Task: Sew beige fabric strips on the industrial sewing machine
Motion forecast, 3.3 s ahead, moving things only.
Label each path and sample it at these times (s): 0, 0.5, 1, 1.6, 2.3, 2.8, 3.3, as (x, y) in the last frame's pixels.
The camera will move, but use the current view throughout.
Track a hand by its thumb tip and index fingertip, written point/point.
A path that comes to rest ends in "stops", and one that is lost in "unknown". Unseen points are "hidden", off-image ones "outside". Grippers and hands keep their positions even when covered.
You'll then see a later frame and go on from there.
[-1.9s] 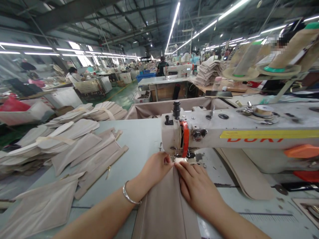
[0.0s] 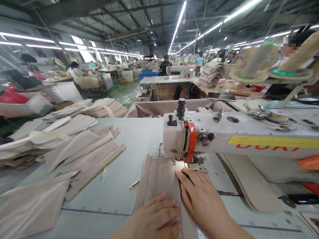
beige zippered fabric panel: (159, 187) (158, 174) (156, 158) (155, 145) (154, 142) (153, 143) hidden
beige rounded fabric strip: (186, 216) (182, 208) (176, 187) hidden hidden hidden hidden
beige rounded fabric strip: (254, 182) (254, 182) (254, 182) (254, 182) (254, 182) (254, 182) (242, 171)
left hand: (175, 231)/(179, 230) (174, 217)/(184, 208) (170, 188)/(180, 187) (169, 166)/(176, 167) (167, 164)/(174, 166) (167, 163)/(173, 165) unknown
right hand: (185, 185)/(177, 173) (185, 186)/(177, 174) (186, 186)/(177, 173) (185, 183)/(177, 169) (185, 183)/(177, 166) (187, 186)/(181, 177) (246, 183)/(254, 169)

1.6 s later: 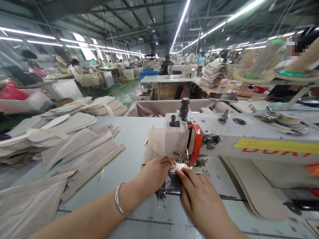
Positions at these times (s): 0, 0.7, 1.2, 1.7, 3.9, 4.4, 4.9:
beige zippered fabric panel: (68, 147) (68, 147) (68, 147) (68, 147) (45, 153) (127, 223) (149, 237)
beige rounded fabric strip: (259, 187) (259, 187) (259, 187) (245, 175) hidden (180, 223) (186, 231)
right hand: (185, 186)/(177, 171) (185, 186)/(177, 168) (188, 189)/(182, 180) (249, 187)/(257, 173) unknown

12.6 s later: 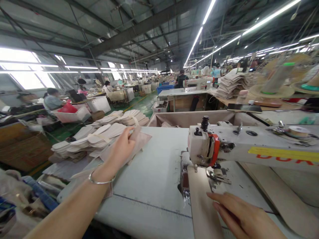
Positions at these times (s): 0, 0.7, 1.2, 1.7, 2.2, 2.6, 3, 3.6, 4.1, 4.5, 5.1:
beige zippered fabric panel: (131, 145) (157, 208) (164, 213) (183, 209) (184, 206) (187, 203) (187, 204) (188, 203) (188, 201) (189, 204) (183, 182)
beige rounded fabric strip: (203, 202) (203, 214) (205, 218) (212, 230) (212, 227) (211, 223) (212, 226) (212, 224) (212, 222) (212, 223) (210, 219)
left hand: (130, 142)/(134, 129) (171, 163)/(170, 164) (172, 181)/(172, 182) (190, 171)/(191, 174) (192, 172)/(192, 174) (194, 171)/(196, 174) (194, 169)/(197, 170) (194, 174)/(197, 177) (194, 175)/(197, 176) (193, 188)/(199, 182) (201, 218)/(206, 211)
right hand: (218, 209)/(207, 200) (206, 187)/(197, 177) (207, 188)/(197, 178) (205, 188)/(197, 178) (205, 188)/(197, 175) (206, 188)/(197, 173) (206, 188)/(198, 173) (206, 187)/(198, 175) (206, 188)/(197, 175) stops

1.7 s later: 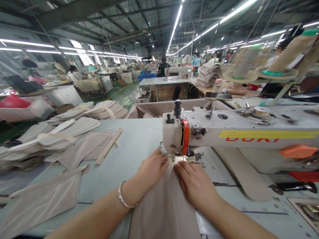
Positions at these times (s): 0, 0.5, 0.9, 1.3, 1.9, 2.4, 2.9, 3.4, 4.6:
beige zippered fabric panel: (157, 206) (157, 205) (160, 202) (160, 202) (161, 201) (161, 199) (163, 201) (158, 178) (157, 151)
beige rounded fabric strip: (187, 216) (187, 214) (186, 210) (187, 212) (187, 211) (187, 209) (187, 210) (186, 207) hidden
left hand: (168, 163)/(169, 165) (169, 163)/(171, 164) (172, 162)/(174, 164) (172, 159)/(175, 160) (171, 165)/(175, 166) (171, 165)/(175, 165) (170, 179)/(177, 172) (176, 208)/(182, 199) (172, 175)/(177, 177)

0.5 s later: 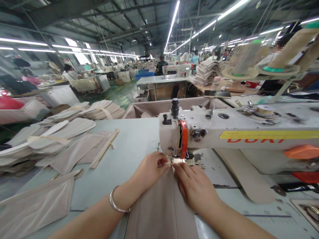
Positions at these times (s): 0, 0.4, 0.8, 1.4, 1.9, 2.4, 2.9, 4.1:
beige zippered fabric panel: (155, 209) (158, 206) (158, 206) (159, 205) (159, 203) (161, 204) (156, 181) (155, 152)
beige rounded fabric strip: (186, 218) (185, 214) (187, 216) (186, 215) (186, 213) (186, 214) (185, 210) hidden
left hand: (168, 164)/(169, 165) (170, 163)/(172, 165) (171, 160)/(173, 160) (170, 166)/(173, 168) (170, 167)/(174, 166) (169, 181)/(175, 173) (175, 212)/(181, 202) (170, 177)/(176, 178)

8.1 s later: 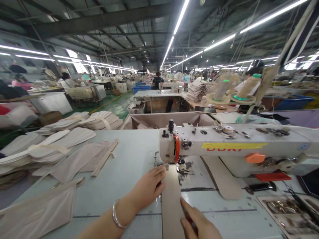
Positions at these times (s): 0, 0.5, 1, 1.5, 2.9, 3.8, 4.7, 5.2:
beige zippered fabric panel: (75, 161) (75, 161) (77, 159) (79, 158) (154, 214) (156, 214) (154, 194) (154, 184)
beige rounded fabric strip: (171, 202) (172, 201) (171, 201) (169, 200) (179, 211) (178, 210) (179, 206) (177, 201)

